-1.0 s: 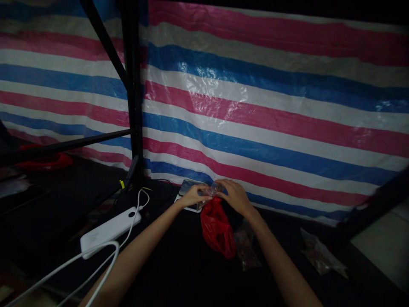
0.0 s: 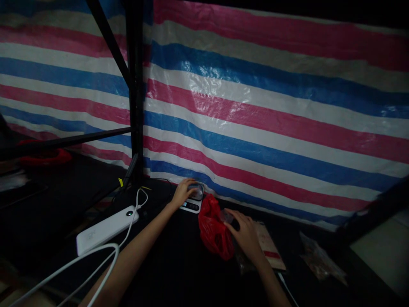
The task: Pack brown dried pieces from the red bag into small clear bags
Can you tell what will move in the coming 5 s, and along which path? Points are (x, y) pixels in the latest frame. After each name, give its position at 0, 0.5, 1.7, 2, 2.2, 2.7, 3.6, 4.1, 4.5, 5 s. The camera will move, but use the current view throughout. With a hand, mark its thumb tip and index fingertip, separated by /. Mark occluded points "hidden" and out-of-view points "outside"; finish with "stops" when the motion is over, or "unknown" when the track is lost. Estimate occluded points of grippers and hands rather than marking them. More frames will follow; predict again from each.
small clear plastic cup: (226, 217) (221, 220) (210, 241) (220, 229) (218, 231) (215, 235) (215, 239) (219, 226) stops
left hand: (197, 189)/(197, 184) (201, 219)/(191, 228) (205, 229)/(204, 230) (202, 225)/(198, 226) (200, 222)/(193, 227) (206, 246)/(201, 237) (210, 233)/(213, 230) (205, 232)/(208, 234) (204, 235)/(202, 216) (200, 195)/(196, 189)
right hand: (227, 223)/(225, 211) (222, 226)/(220, 214) (209, 249)/(205, 233) (222, 236)/(219, 222) (223, 236)/(218, 225) (220, 238)/(213, 228) (214, 247)/(210, 233) (220, 231)/(218, 218) (222, 228)/(221, 217) (219, 231)/(220, 217)

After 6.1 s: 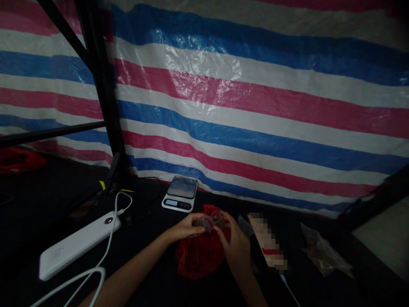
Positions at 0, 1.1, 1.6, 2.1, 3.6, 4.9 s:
red plastic bag: (200, 249) (200, 249) (200, 249) (200, 249) (201, 225) (196, 226)
small clear zip bag: (206, 223) (194, 207) (188, 186) (180, 184) stops
small clear plastic cup: (219, 220) (219, 220) (217, 221) (213, 221) (209, 236) (207, 229)
left hand: (205, 230)/(211, 221) (200, 215)/(201, 202) (188, 189)/(188, 177) (189, 228)/(178, 230) (187, 222)/(191, 219) (188, 222)/(187, 209)
right hand: (218, 226)/(221, 212) (223, 228)/(221, 215) (220, 227)/(217, 215) (215, 228)/(217, 217) (212, 243)/(208, 232) (208, 236)/(208, 224)

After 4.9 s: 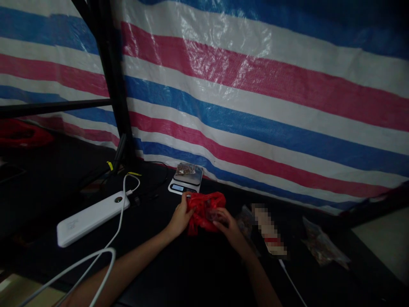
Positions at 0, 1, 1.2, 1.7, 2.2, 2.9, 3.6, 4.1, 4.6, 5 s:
red plastic bag: (204, 211) (186, 247) (186, 249) (178, 262) stops
small clear zip bag: (187, 170) (187, 170) (187, 170) (187, 170) (192, 173) (193, 202) (189, 202) (190, 206) stops
small clear plastic cup: (213, 215) (228, 207) (218, 217) (200, 216) (212, 196) stops
left hand: (195, 207)/(193, 194) (180, 217)/(184, 216) (183, 217)/(187, 216) (180, 194)/(181, 195) (195, 172)/(193, 163) (193, 194)/(196, 194) (186, 191)/(188, 192) (188, 193)/(190, 196) (190, 195)/(191, 196) (190, 196)/(191, 199)
right hand: (214, 221)/(213, 210) (227, 213)/(229, 200) (218, 224)/(219, 207) (206, 220)/(193, 206) (212, 198)/(215, 189) (203, 196)/(200, 194) (201, 197)/(199, 198) (202, 197)/(199, 198) (202, 198)/(199, 199) (198, 199)/(195, 199)

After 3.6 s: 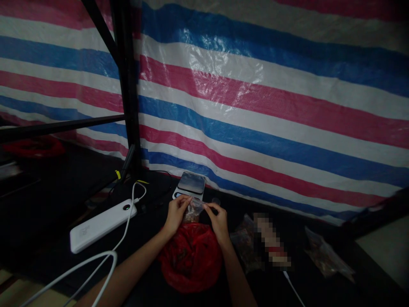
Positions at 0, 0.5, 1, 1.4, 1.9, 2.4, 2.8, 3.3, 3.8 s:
red plastic bag: (190, 257) (190, 257) (190, 257) (190, 257) (190, 257) (190, 257) (190, 257) (185, 262) (183, 263)
small clear zip bag: (194, 210) (195, 214) (197, 214) (195, 216) (197, 220) (197, 218) (197, 217) (250, 228) (248, 234)
left hand: (191, 199)/(193, 200) (193, 201)/(195, 204) (195, 202)/(196, 204) (195, 204)/(196, 206) (197, 207)/(199, 210) (196, 207)/(199, 212) (197, 208)/(201, 212) (172, 248)/(175, 253) (162, 274)/(164, 248)
right hand: (206, 205)/(203, 206) (206, 205)/(203, 206) (206, 206)/(203, 207) (202, 207)/(199, 208) (202, 209)/(200, 209) (201, 209)/(199, 210) (204, 207)/(202, 210) (248, 228)/(251, 217) (214, 260)/(211, 258)

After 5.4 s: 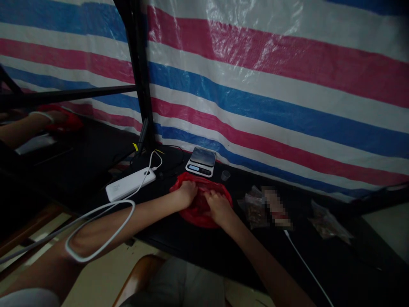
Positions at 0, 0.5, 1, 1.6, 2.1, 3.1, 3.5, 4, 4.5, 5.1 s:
small clear zip bag: (255, 201) (255, 201) (255, 201) (255, 201) (253, 195) (208, 172) (203, 172) (207, 168) (209, 168) (205, 186)
right hand: (206, 211)/(205, 194) (211, 206)/(205, 190) (216, 205)/(211, 191) (260, 225)/(254, 201) (263, 200)/(256, 189) (205, 175)/(204, 173) (202, 173)/(201, 171) (205, 170)/(207, 167) (212, 171)/(221, 157) (212, 189)/(209, 176)

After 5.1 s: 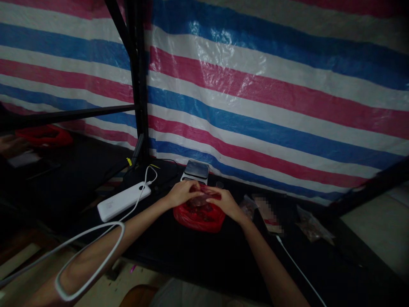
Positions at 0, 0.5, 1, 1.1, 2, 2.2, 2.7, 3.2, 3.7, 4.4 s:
small clear zip bag: (201, 197) (201, 200) (202, 195) (203, 193) (206, 192) (206, 179) (210, 177) (211, 174) (220, 183) (235, 180)
left hand: (203, 193)/(199, 193) (202, 193)/(199, 192) (201, 196)/(200, 190) (201, 199)/(201, 189) (199, 196)/(197, 197) (198, 188)/(196, 191) (203, 184)/(201, 188) (206, 184)/(203, 186) (216, 186)/(213, 189) (232, 187)/(227, 189)
right hand: (208, 199)/(205, 187) (209, 193)/(206, 190) (211, 191)/(209, 190) (213, 190)/(210, 189) unknown

